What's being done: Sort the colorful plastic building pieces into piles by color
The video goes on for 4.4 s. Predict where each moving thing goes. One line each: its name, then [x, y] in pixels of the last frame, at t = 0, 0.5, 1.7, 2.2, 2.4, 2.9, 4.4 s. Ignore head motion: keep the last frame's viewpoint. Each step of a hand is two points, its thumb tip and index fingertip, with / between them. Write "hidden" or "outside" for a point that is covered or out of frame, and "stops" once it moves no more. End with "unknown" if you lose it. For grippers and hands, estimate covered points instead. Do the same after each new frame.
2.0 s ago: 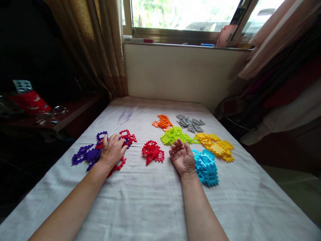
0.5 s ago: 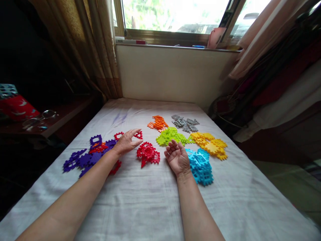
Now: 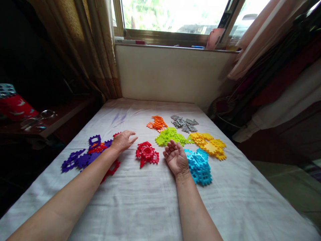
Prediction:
red open frame piece: [117, 135] [120, 136] [136, 149] [136, 149] [136, 149] hidden hidden
red square piece: [95, 150] hidden [100, 147] [102, 147] [108, 143] [147, 149] [146, 149]
red piece with round hole: [114, 166] [114, 166] [114, 166] [114, 166] [114, 166] [114, 166] [138, 162]
left hand: [135, 137]/[135, 135] [120, 133]/[119, 133] [101, 147]/[103, 145] [100, 147]/[104, 144] [108, 145]/[111, 142] [148, 150]/[150, 145] [137, 161]/[140, 158]

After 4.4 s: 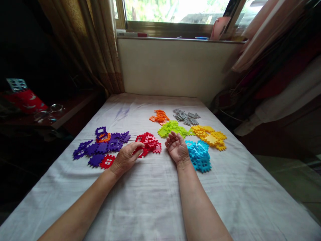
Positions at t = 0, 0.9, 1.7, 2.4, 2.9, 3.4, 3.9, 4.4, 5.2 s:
red window piece: [107, 161] [110, 161] [150, 140] [150, 140] [150, 140] hidden hidden hidden hidden
small red piece: [102, 136] [102, 136] [102, 136] [102, 136] [105, 139] [128, 144] hidden hidden hidden
pile of red pieces: [149, 143] [149, 143] [149, 143] [149, 143] [149, 143] [149, 143] [149, 143] [149, 143] [138, 146]
left hand: [141, 150]/[143, 147] [114, 166]/[117, 156] [133, 141]/[132, 135] [102, 146]/[102, 145] [108, 142]/[108, 140] [133, 152]/[133, 146] [129, 155]/[131, 146] [105, 148]/[107, 142] [118, 152]/[118, 145]
right hand: [176, 133]/[173, 133] [175, 133]/[173, 133] [175, 133]/[172, 133] [175, 133]/[172, 134] [172, 134]/[168, 134] [139, 150]/[141, 150] [133, 150]/[134, 153] [132, 157]/[134, 157] [148, 145]/[151, 142]

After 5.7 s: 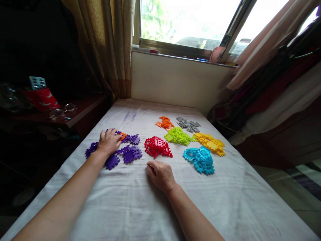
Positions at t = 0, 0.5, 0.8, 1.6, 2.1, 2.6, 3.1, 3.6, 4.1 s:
orange frame piece: [122, 136] [138, 142] [150, 153] [159, 124] [159, 124] [159, 124] hidden hidden hidden
pile of red pieces: [157, 147] [157, 147] [157, 147] [157, 147] [157, 147] [154, 145] [147, 130] [149, 132] [149, 132]
purple solid square piece: hidden hidden hidden hidden hidden [129, 165] [131, 167] [130, 167] [135, 183]
purple ridged square piece: [112, 162] [112, 162] [112, 162] [112, 162] [112, 162] [117, 164] [118, 165] [115, 166] [122, 176]
purple solid square piece: hidden hidden hidden hidden hidden [137, 142] [137, 142] [138, 148] [140, 154]
left hand: [120, 140]/[122, 138] [135, 150]/[137, 146] [143, 158]/[147, 151] [110, 138]/[109, 135] [119, 139]/[119, 137] [120, 147]/[120, 143] [120, 148]/[121, 144] [114, 145]/[112, 141] [125, 150]/[125, 145]
right hand: [149, 167]/[148, 169] [152, 158]/[150, 155] [151, 152]/[151, 154] [139, 143]/[138, 139] [118, 149]/[123, 144] [152, 153]/[159, 138] [145, 135]/[151, 126] [129, 148]/[132, 142] [153, 161]/[150, 155]

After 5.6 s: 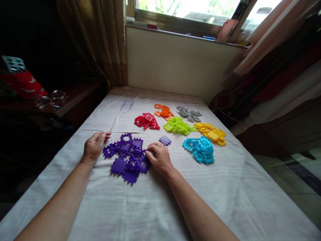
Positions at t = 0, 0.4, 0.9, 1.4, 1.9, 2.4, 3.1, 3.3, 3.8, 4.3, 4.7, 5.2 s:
purple window piece: [143, 164] [143, 164] [143, 164] [143, 163] [167, 140] [165, 141] [165, 141] [165, 141] [165, 141] hidden hidden hidden
purple patterned square piece: hidden [132, 164] [132, 164] [132, 164] [132, 164] [133, 166] [160, 146] [164, 147] [165, 148] hidden hidden hidden
purple solid square piece: [131, 175] [131, 175] [131, 175] [131, 175] [131, 175] [131, 175] [131, 175] [131, 175] [130, 175] [163, 142] [167, 146] [169, 147]
left hand: [106, 132]/[110, 134] [107, 132]/[110, 134] [107, 133]/[110, 135] [107, 133]/[110, 135] [108, 133]/[111, 135] [108, 133]/[111, 135] [109, 134]/[111, 135] [108, 134]/[111, 135] [109, 134]/[112, 135] [109, 134]/[112, 135] [114, 137]/[116, 135] [115, 137]/[117, 134]
right hand: [147, 152]/[146, 152] [165, 142]/[164, 143] [166, 142]/[166, 142] [147, 172]/[147, 160] [165, 144]/[170, 141] [140, 167]/[145, 162] [165, 152]/[165, 152] [169, 151]/[169, 150] [132, 187]/[137, 170] [160, 148]/[165, 141] [160, 147]/[164, 141] [119, 175]/[123, 165]

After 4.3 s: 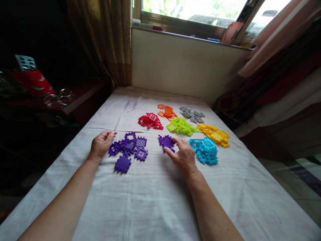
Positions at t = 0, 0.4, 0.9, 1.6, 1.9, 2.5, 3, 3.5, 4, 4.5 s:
purple solid square piece: [167, 142] [171, 146] [173, 147] hidden hidden hidden hidden hidden hidden hidden
purple ridged square piece: [122, 165] [122, 165] [123, 163] [168, 143] [170, 145] [171, 144] hidden hidden hidden hidden
purple window piece: [141, 154] [141, 154] [141, 154] [141, 154] [141, 154] [146, 154] [166, 144] hidden hidden hidden
purple solid square piece: [141, 142] [141, 142] [141, 142] [141, 142] [141, 142] [141, 142] [141, 142] [141, 142] [141, 143] [155, 141]
left hand: [114, 132]/[116, 134] [118, 136]/[120, 134] [120, 135]/[121, 133] [119, 135]/[120, 133] [114, 133]/[115, 132] [115, 134]/[116, 133] [116, 135]/[117, 133] [116, 135]/[117, 133] [117, 135]/[118, 134] [125, 142]/[126, 137]
right hand: [164, 147]/[169, 141] [164, 147]/[168, 141] [123, 173]/[127, 163] [168, 147]/[173, 142] [166, 148]/[168, 144] [146, 160]/[149, 152] [163, 150]/[164, 146] [144, 148]/[145, 139] [146, 144]/[145, 146] [160, 141]/[158, 143]

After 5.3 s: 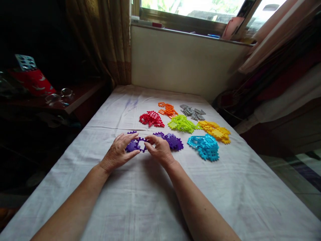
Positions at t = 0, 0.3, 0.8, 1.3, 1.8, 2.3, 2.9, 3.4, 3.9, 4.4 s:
purple open frame piece: [141, 145] [167, 135] [168, 139] hidden hidden hidden hidden hidden hidden hidden
purple arched frame piece: [132, 134] [132, 134] [132, 134] [137, 136] [170, 133] hidden hidden hidden hidden hidden
purple solid square piece: [131, 147] [131, 147] [131, 147] [135, 151] [136, 150] [152, 149] stops
small purple lattice piece: [120, 147] [120, 147] [120, 147] [120, 147] [120, 147] [120, 147] [123, 147] [149, 144] [153, 145] [153, 145]
purple window piece: [118, 153] [118, 153] [118, 153] [118, 153] [118, 153] [118, 153] [118, 153] [118, 153] [122, 151] [134, 144]
left hand: [138, 151]/[138, 135] [129, 142]/[129, 135] [130, 144]/[131, 139] [134, 155]/[135, 144] [135, 157]/[136, 145] [152, 156]/[151, 144] [130, 152]/[126, 141] [154, 152]/[148, 141] [131, 154]/[124, 140] [134, 150]/[129, 140]
right hand: [146, 142]/[144, 139] [170, 132]/[168, 131] [169, 133]/[166, 133] [142, 141]/[140, 138] [168, 137]/[167, 136] [180, 141]/[178, 140] [181, 140]/[178, 139] [181, 140]/[179, 139] [183, 139]/[179, 138] [184, 140]/[181, 136]

